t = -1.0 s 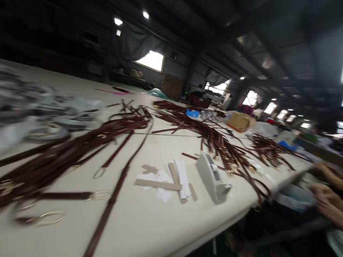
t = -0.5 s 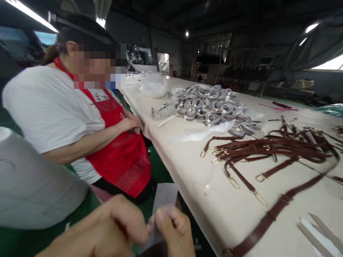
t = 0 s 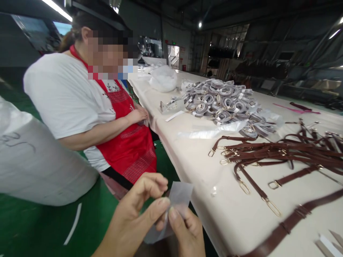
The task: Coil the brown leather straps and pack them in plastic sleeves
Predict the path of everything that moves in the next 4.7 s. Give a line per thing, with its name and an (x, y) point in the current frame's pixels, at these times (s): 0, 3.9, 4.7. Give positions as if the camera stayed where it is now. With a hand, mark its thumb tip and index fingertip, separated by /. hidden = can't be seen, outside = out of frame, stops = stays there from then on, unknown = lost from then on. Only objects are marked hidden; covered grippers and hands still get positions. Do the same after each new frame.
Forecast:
brown leather strap with gold buckle: (311, 206) (306, 202) (293, 200)
clear plastic sleeve: (171, 209) hidden (197, 241)
right hand: (175, 210)/(159, 224) (257, 240)/(267, 256) (272, 225)/(281, 238)

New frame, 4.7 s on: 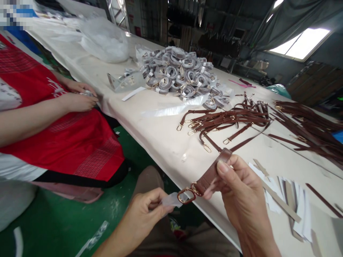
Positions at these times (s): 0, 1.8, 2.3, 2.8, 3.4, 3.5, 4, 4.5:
brown leather strap with gold buckle: (235, 148) (228, 159) (225, 159) (223, 162) (221, 160) (221, 160) (215, 164) (212, 160)
clear plastic sleeve: (169, 201) (168, 208) (150, 223) (149, 223) (149, 223) (149, 222) (149, 228) (154, 234)
left hand: (174, 206)/(170, 212) (171, 211)/(168, 210) (158, 224)/(148, 230) unknown
right hand: (219, 165)/(225, 172) (194, 181)/(198, 188) (184, 186)/(169, 188) (193, 184)/(184, 188) (173, 212)/(172, 207) (171, 212)/(169, 208) (183, 193)/(175, 194) (179, 188)/(172, 189)

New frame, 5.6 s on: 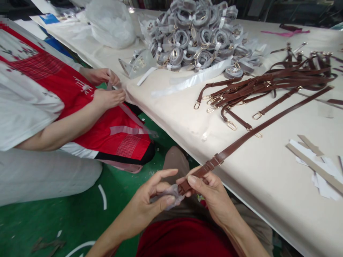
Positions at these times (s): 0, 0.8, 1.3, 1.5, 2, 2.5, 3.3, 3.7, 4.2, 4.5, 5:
brown leather strap with gold buckle: (235, 146) (253, 164) (253, 167) (255, 168) (253, 166) (247, 164) (242, 153) (239, 155) (238, 169) (245, 174) (254, 164)
clear plastic sleeve: (170, 197) (170, 182) (170, 181) (172, 183) (175, 185) (173, 183) (171, 188) (173, 188) (171, 190) (171, 188) (175, 185)
left hand: (174, 198)/(174, 175) (177, 187)/(175, 198) (177, 186)/(173, 195) (176, 189)/(173, 198) (171, 181)/(169, 193) (178, 185)/(173, 193) (171, 188)/(170, 196) (175, 190)/(172, 202) (170, 192)/(168, 204) (167, 188)/(165, 201) (177, 188)/(174, 199)
right hand: (190, 178)/(188, 181) (188, 181)/(184, 184) (188, 181)/(183, 183) (188, 182)/(183, 184) (185, 183)/(184, 187) (187, 184)/(181, 187) (210, 174)/(203, 172) (190, 178)/(188, 183) (185, 195)/(178, 192) (188, 203)/(180, 198) (185, 179)/(183, 185)

